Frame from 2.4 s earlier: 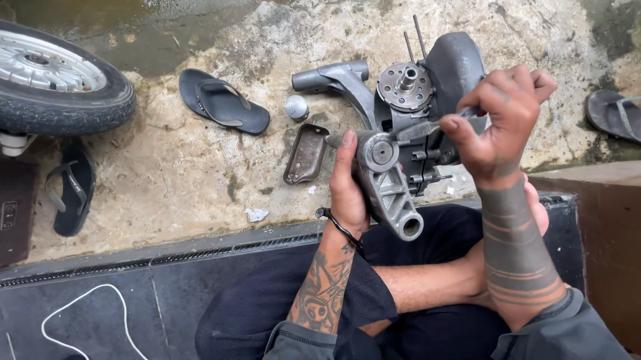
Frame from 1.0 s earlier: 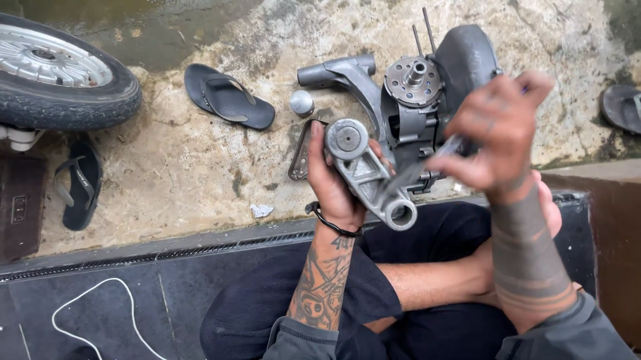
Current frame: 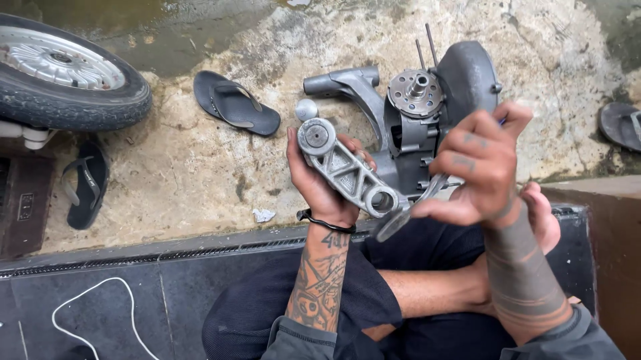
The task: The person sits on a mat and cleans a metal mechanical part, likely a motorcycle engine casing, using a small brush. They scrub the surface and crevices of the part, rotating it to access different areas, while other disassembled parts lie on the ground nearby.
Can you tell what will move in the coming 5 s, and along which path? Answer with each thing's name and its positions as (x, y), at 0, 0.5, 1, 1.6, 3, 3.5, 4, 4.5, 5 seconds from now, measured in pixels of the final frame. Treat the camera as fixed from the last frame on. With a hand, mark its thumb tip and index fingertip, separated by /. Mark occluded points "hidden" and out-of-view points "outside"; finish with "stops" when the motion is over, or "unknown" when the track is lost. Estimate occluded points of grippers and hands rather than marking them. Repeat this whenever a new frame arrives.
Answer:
silver ribbed metal suspension arm with axle: (346, 169) (336, 162) (336, 159) stops
small brush with blue-tipped handle: (439, 181) (466, 140) (416, 162) (411, 154) (408, 144) (407, 145) (413, 142) (410, 147) (407, 152)
left hand: (292, 133)/(348, 148) (286, 135)/(340, 141) (287, 137)/(329, 139) (286, 136)/(323, 134) (285, 142)/(310, 129) (285, 142)/(315, 131) (287, 142)/(314, 128) (284, 143)/(312, 134) (284, 143)/(311, 135)
right hand: (413, 215)/(439, 177) (451, 150)/(473, 133) (389, 188)/(413, 163) (392, 154)/(408, 152) (393, 138)/(397, 136) (391, 151)/(396, 144) (399, 152)/(403, 140) (412, 142)/(397, 141) (412, 147)/(396, 147)

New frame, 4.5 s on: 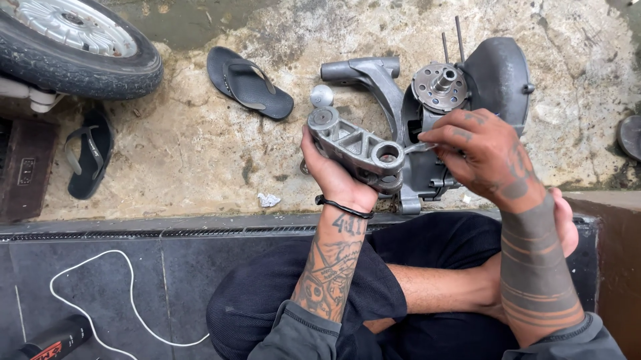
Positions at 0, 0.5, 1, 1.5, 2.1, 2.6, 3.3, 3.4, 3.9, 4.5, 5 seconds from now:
silver ribbed metal suspension arm with axle: (353, 149) (351, 149) (355, 149) (350, 148) (352, 148) (353, 149) (369, 152) (366, 155) (371, 158) (387, 145) (387, 152)
small brush with blue-tipped handle: (435, 144) (432, 149) (439, 147) (439, 144) (450, 143) (440, 142) (484, 102) (472, 113) (408, 131) (429, 155) (460, 145)
left hand: (304, 129)/(334, 122) (304, 129)/(332, 123) (306, 125)/(335, 121) (306, 124)/(334, 114) (308, 124)/(340, 119) (309, 123)/(346, 125) (311, 116)/(380, 133) (309, 118)/(376, 137) (310, 115)/(368, 132) (337, 114)/(379, 86) (342, 121)/(386, 87)
right hand: (437, 139)/(422, 137) (438, 144)/(421, 143) (451, 141)/(435, 143) (432, 151)/(427, 136) (438, 144)/(437, 128) (426, 142)/(429, 134) (500, 95)/(478, 111) (479, 118)/(451, 126) (406, 215)/(370, 138) (384, 202)/(409, 129) (471, 151)/(445, 138)

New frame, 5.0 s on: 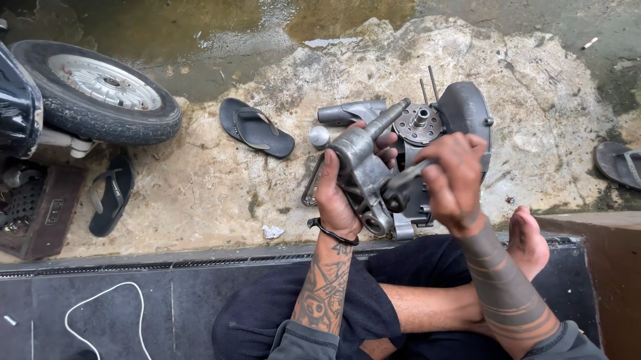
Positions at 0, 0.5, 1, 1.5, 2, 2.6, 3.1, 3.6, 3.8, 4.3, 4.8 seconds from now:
silver ribbed metal suspension arm with axle: (367, 176) (364, 184) (371, 186) (370, 188) (356, 189) (368, 188) (372, 187) (373, 188) (375, 184) (379, 183) (383, 182)
small brush with blue-tipped handle: (424, 167) (423, 167) (419, 177) (427, 171) (448, 170) (432, 163) (420, 173) (429, 162) (415, 178) (422, 176) (435, 157)
left hand: (326, 152)/(363, 125) (309, 160)/(359, 134) (334, 166)/(370, 135) (320, 172)/(366, 122) (307, 169)/(349, 123) (323, 166)/(372, 124) (338, 167)/(376, 126) (343, 169)/(376, 127) (354, 169)/(382, 130) (359, 161)/(389, 133) (386, 176)/(387, 125)
right hand: (430, 171)/(413, 163) (419, 175)/(417, 163) (412, 186)/(408, 177) (421, 176)/(413, 169) (442, 172)/(433, 170) (429, 165)/(423, 161) (413, 180)/(410, 168) (419, 163)/(416, 153) (406, 184)/(402, 168) (415, 183)/(412, 171) (430, 158)/(424, 157)

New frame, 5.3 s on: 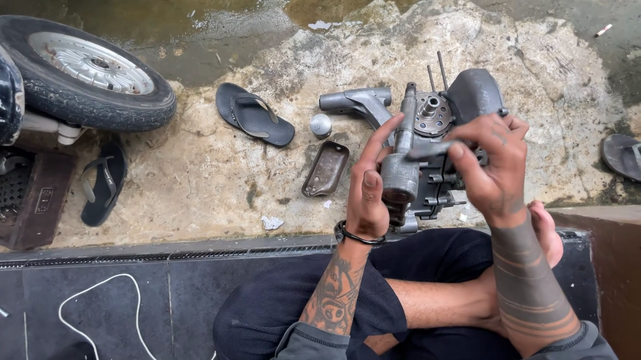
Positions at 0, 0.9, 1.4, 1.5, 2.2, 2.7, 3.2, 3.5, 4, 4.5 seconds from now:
small brush with blue-tipped handle: (458, 147) (450, 161) (454, 164) (459, 151) (455, 160) (456, 144) (459, 149) (455, 141) (437, 159) (444, 153)
left hand: (374, 177)/(403, 117) (396, 199)/(393, 116) (424, 208)/(399, 117) (404, 202)/(393, 116) (347, 173)/(388, 120) (332, 167)/(395, 124) (332, 153)/(389, 123) (316, 147)/(378, 126) (322, 145)/(380, 126) (326, 145)/(381, 125)
right hand: (452, 145)/(445, 145) (434, 163)/(436, 160) (435, 168)/(436, 159) (447, 153)/(448, 143) (442, 166)/(439, 157) (447, 146)/(443, 141) (442, 155)/(447, 145) (439, 145)/(445, 138) (410, 166)/(419, 152) (422, 161)/(430, 147)

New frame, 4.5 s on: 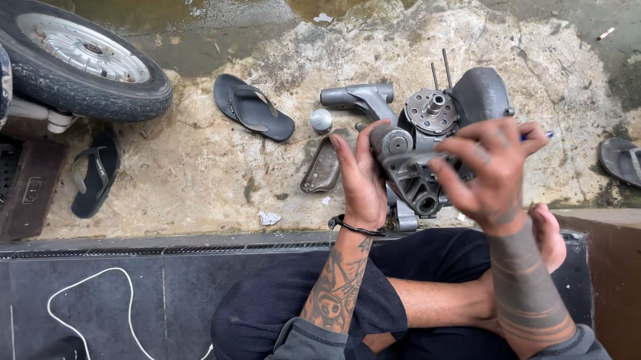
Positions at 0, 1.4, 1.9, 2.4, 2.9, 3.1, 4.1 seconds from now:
small brush with blue-tipped handle: (453, 153) (449, 155) (455, 151) (474, 143) (461, 145) (448, 157) (466, 142)
left hand: (331, 141)/(388, 122) (339, 139)/(394, 124) (339, 140)/(393, 124) (335, 139)/(392, 125) (321, 141)/(384, 123) (324, 140)/(382, 122) (314, 143)/(375, 119)
right hand: (430, 160)/(438, 146) (426, 158)/(434, 149) (431, 157)/(439, 147) (451, 141)/(456, 135) (437, 149)/(445, 135) (416, 163)/(427, 151) (441, 147)/(449, 133)

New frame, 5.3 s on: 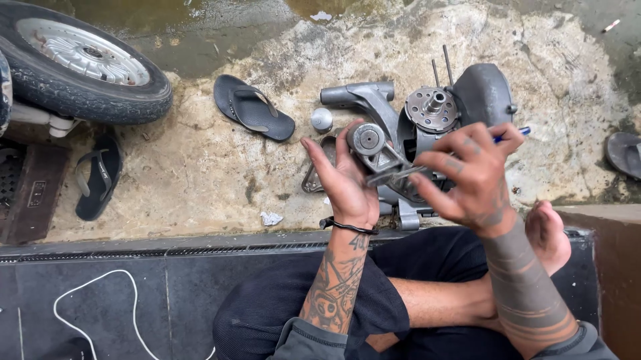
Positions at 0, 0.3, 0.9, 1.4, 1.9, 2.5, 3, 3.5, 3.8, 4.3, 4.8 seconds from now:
silver ribbed metal suspension arm with axle: (385, 162) (381, 161) (380, 162) (373, 160) (366, 157) (360, 156) (356, 156) (366, 159) (370, 159) (375, 160) (380, 162)
small brush with blue-tipped handle: (437, 164) (435, 165) (445, 157) (440, 164) (445, 160) (451, 161) (448, 161) (443, 161) (441, 162) (443, 162) (447, 155)
left hand: (304, 144)/(359, 120) (300, 145)/(355, 121) (296, 146)/(348, 127) (292, 146)/(343, 130) (286, 145)/(333, 131) (282, 146)/(325, 133) (279, 146)/(322, 132) (288, 143)/(332, 131) (290, 144)/(336, 127) (297, 144)/(343, 123) (302, 142)/(349, 123)

